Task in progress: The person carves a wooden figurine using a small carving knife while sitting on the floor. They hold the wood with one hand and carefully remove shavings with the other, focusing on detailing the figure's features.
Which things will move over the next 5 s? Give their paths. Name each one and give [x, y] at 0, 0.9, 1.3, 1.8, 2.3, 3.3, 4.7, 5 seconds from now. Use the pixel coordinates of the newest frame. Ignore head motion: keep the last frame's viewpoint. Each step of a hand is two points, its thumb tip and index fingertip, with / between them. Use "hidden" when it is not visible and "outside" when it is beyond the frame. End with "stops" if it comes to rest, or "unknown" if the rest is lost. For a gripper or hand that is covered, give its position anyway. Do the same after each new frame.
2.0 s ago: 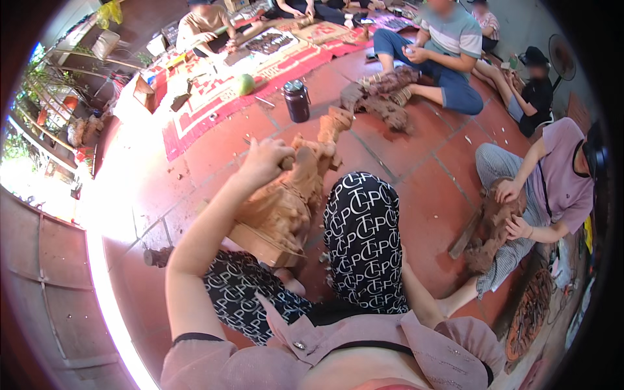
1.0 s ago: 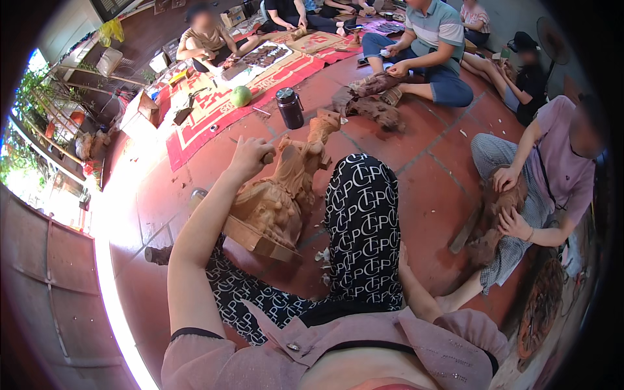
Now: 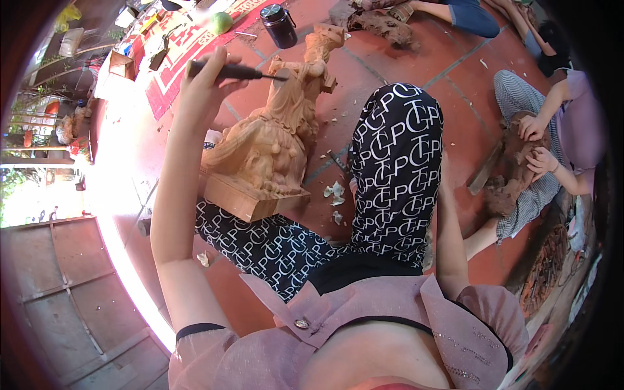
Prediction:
carved wooden figurine: [275, 136] [278, 141] [278, 142] [279, 145] [277, 143] [265, 147] stops
black-handled chisel: [234, 71] [199, 106] [203, 102] [199, 103] [191, 103] [252, 256] hidden hidden
dark wooden mallet stick: hidden hidden hidden [498, 124] [421, 110] [377, 128] stops
left hand: [223, 50]/[231, 56] [177, 100]/[182, 95] [177, 96]/[184, 92] [174, 97]/[180, 94] [161, 104]/[171, 100] [242, 228]/[240, 223] [244, 232]/[239, 230] [237, 231]/[235, 228]

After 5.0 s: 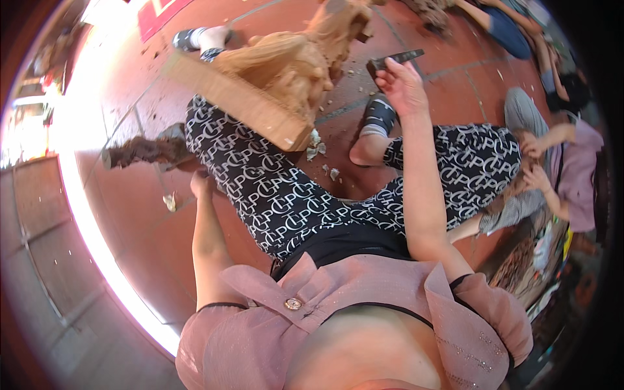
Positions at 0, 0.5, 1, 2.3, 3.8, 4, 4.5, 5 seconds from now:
flat metal carving knife: [396, 60] [353, 102] [347, 96] [380, 91] [401, 86] [396, 87] [411, 83] [415, 82]
left hand: [209, 176]/[206, 172] [225, 183]/[221, 174] [341, 153]/[305, 112] [339, 101]/[337, 109] [352, 79]/[352, 85] [351, 86]/[349, 95] [346, 109]/[350, 112] [352, 122]/[345, 134]
right hand: [390, 61]/[391, 58] [336, 105]/[335, 101] [333, 97]/[328, 98] [361, 92]/[362, 95] [392, 73]/[385, 86] [393, 74]/[387, 86] [412, 73]/[404, 77] [418, 73]/[407, 75]

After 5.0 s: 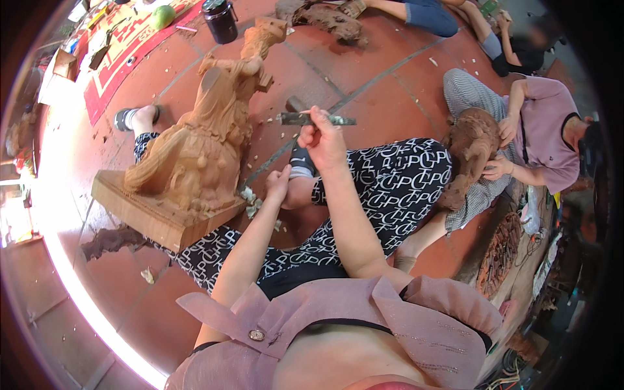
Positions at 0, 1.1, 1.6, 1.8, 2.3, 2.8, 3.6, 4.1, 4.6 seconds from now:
carved wooden figurine: [200, 146] [200, 146] [200, 146] [200, 146] [200, 146] [194, 158] stops
flat metal carving knife: [316, 119] [308, 127] [309, 124] [262, 139] [239, 117] [234, 122] [259, 129] [241, 123] [242, 119]
left hand: [287, 166]/[285, 178] [286, 144]/[283, 141] [259, 160]/[265, 169] [261, 182]/[267, 194] [275, 203]/[278, 209] [92, 187]/[97, 180] [101, 149]/[102, 146] stops
right hand: [316, 108]/[306, 115] [290, 132]/[297, 141] [293, 122]/[290, 130] [253, 141]/[253, 143] [228, 132]/[230, 133] [224, 136]/[231, 135] [238, 139]/[242, 142] [227, 143]/[232, 151] [223, 139]/[227, 143]

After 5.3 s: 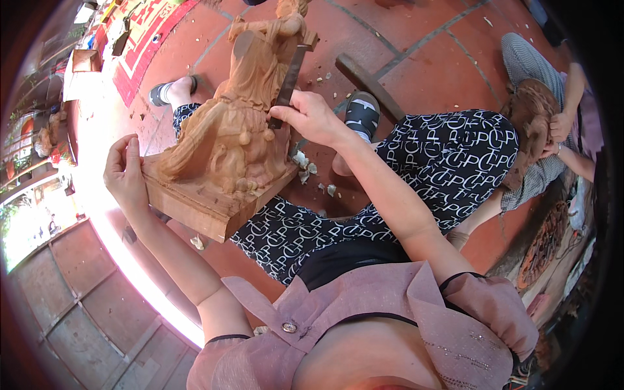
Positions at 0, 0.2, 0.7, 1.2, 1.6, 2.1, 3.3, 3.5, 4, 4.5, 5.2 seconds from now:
flat metal carving knife: [288, 86] [272, 86] [279, 86] [280, 85] [293, 91] [288, 84] [279, 87] [280, 87] [282, 88] [311, 65] [289, 94]
right hand: [271, 110]/[288, 113] [266, 110]/[273, 108] [268, 106]/[280, 110] [273, 105]/[283, 107] [276, 108]/[277, 109] [271, 105]/[275, 107] [266, 108]/[284, 113] [267, 109]/[283, 111] [267, 110]/[269, 109] [292, 80]/[293, 81] [269, 113]/[264, 112]

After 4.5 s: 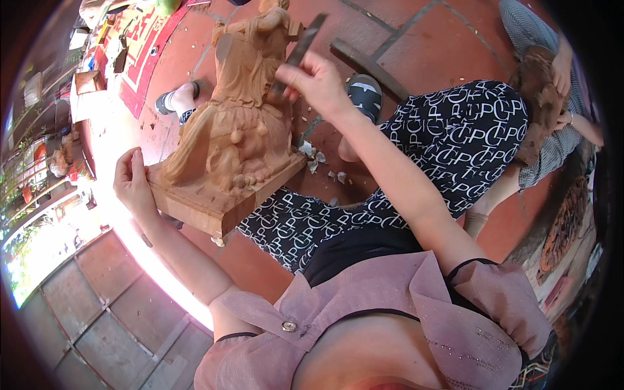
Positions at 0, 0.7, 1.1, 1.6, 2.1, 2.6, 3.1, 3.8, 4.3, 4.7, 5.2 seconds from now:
flat metal carving knife: [297, 56] [281, 87] [277, 80] [279, 79] [276, 83] [277, 81] [290, 72] [285, 71] [282, 70] [286, 70] [294, 84]
right hand: [280, 73]/[282, 74] [263, 108]/[259, 108] [260, 105]/[257, 105] [264, 94]/[262, 95] [260, 107]/[258, 105] [260, 102]/[258, 104] [266, 87]/[271, 92] [262, 91]/[276, 100] [260, 90]/[273, 99] [266, 93]/[275, 96] [263, 96]/[262, 101]

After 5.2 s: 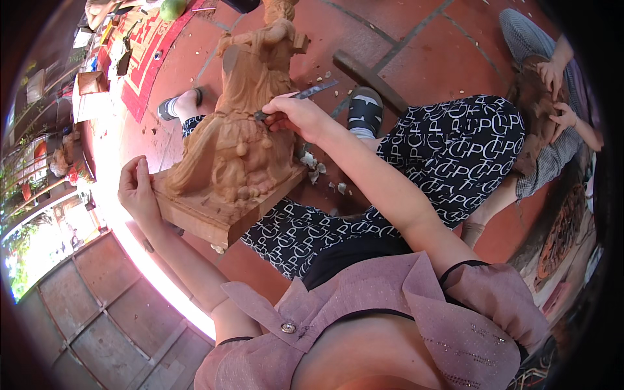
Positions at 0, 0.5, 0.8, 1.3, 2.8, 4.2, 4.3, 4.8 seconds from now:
flat metal carving knife: [297, 97] [297, 99] [299, 98] [304, 81] [296, 47] [287, 80] [272, 78] [401, 99]
left hand: [142, 159]/[143, 158] [141, 160]/[143, 158] [141, 160]/[142, 158] [141, 158]/[143, 156] [142, 158]/[142, 154] [141, 158]/[143, 155] [141, 157]/[143, 154] [147, 146]/[147, 143]
right hand: [266, 108]/[265, 113] [265, 107]/[264, 113] [272, 103]/[272, 110] [273, 96]/[280, 89] [276, 67]/[283, 74] [269, 106]/[277, 106] [267, 103]/[278, 101] [367, 102]/[359, 102]

